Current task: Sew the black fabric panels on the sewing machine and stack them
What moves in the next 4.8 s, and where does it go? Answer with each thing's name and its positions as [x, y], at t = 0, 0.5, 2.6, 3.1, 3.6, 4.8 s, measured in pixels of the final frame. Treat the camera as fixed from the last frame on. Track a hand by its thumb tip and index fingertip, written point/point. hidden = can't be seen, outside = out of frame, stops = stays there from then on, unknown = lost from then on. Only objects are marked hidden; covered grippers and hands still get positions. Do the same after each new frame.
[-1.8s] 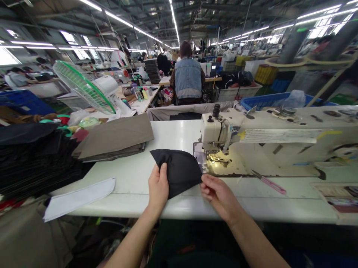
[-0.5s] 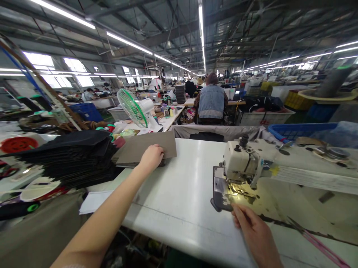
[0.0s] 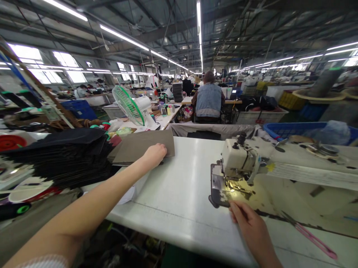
black and olive fabric panel: [141, 145] [152, 140] [150, 141] [151, 134] [204, 212] [208, 207]
left hand: [161, 156]/[163, 157] [151, 139]/[148, 142] [151, 140]/[150, 141] [167, 135]/[165, 137] [195, 246]/[203, 257] [193, 195]/[188, 199]
right hand: [230, 204]/[229, 207] [230, 204]/[227, 207] [229, 204]/[225, 204] [231, 203]/[227, 204] outside/[225, 224] [230, 205]/[225, 200]

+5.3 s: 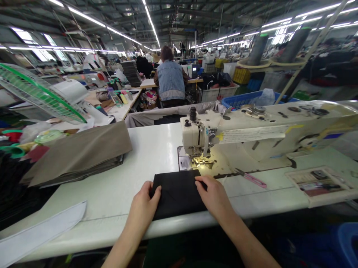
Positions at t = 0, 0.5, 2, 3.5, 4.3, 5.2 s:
black and olive fabric panel: [177, 193] [177, 193] [179, 194] [170, 177] [169, 156] [166, 153]
left hand: [159, 186]/[155, 193] [160, 187]/[156, 192] [178, 197]/[174, 178] [189, 192]/[195, 177] [185, 174]/[192, 166] [183, 166]/[181, 153]
right hand: [198, 182]/[193, 180] [198, 182]/[194, 181] [192, 191]/[188, 178] [197, 191]/[193, 180] [195, 173]/[193, 167] [199, 182]/[197, 175]

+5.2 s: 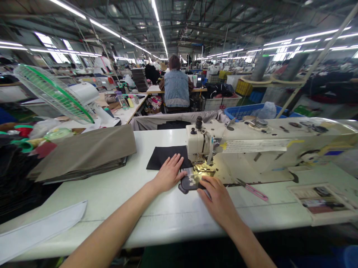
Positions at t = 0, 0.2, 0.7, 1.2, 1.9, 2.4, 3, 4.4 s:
black and olive fabric panel: [169, 158] [165, 165] [166, 176] [175, 186] [179, 192] [176, 194] [174, 195] [174, 189]
left hand: [185, 173]/[184, 159] [174, 177]/[180, 167] [158, 170]/[164, 151] [169, 184]/[173, 177] [178, 196]/[182, 177] [177, 192]/[180, 175] [178, 194]/[182, 177] [189, 196]/[192, 177]
right hand: [200, 190]/[198, 183] [204, 192]/[202, 186] [203, 191]/[201, 185] [188, 197]/[181, 186] [190, 184]/[196, 166] [196, 189]/[203, 179] [196, 192]/[202, 173] [196, 193]/[189, 182]

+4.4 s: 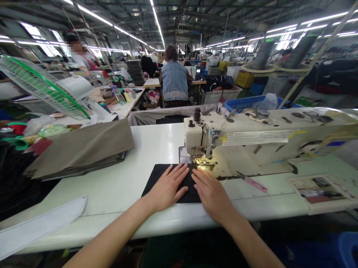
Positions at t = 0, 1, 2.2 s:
black and olive fabric panel: [173, 182] [173, 179] [171, 161]
left hand: [188, 188]/[191, 171] [187, 185]/[194, 172] [185, 180]/[194, 171]

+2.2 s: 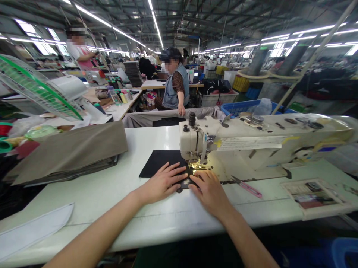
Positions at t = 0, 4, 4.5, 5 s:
black and olive fabric panel: [74, 150] [49, 154] [36, 143] [157, 200]
left hand: [180, 186]/[189, 176] [98, 154]/[100, 155] [69, 132]/[70, 133] [157, 233]/[163, 231]

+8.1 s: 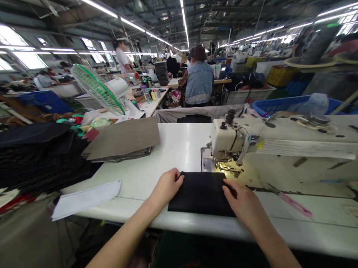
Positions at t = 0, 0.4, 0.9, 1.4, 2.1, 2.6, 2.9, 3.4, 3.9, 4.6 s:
black and olive fabric panel: [202, 193] [202, 193] [200, 192] [194, 183] [195, 178] [193, 176] [194, 164] [191, 152] [191, 150] [189, 144]
left hand: [181, 176]/[179, 182] [181, 177]/[180, 179] [204, 191]/[205, 175] [215, 194]/[216, 174] [212, 188]/[216, 169] [211, 209]/[224, 199] [211, 195]/[220, 182] [209, 174]/[215, 164] [209, 173]/[214, 163] [182, 149]/[186, 145]
right hand: [226, 187]/[223, 181] [226, 188]/[223, 181] [212, 189]/[208, 176] [220, 187]/[215, 177] [219, 182]/[215, 173] [225, 204]/[219, 191] [222, 188]/[216, 180] [220, 177]/[216, 172] [222, 185]/[218, 177] [227, 188]/[225, 182]

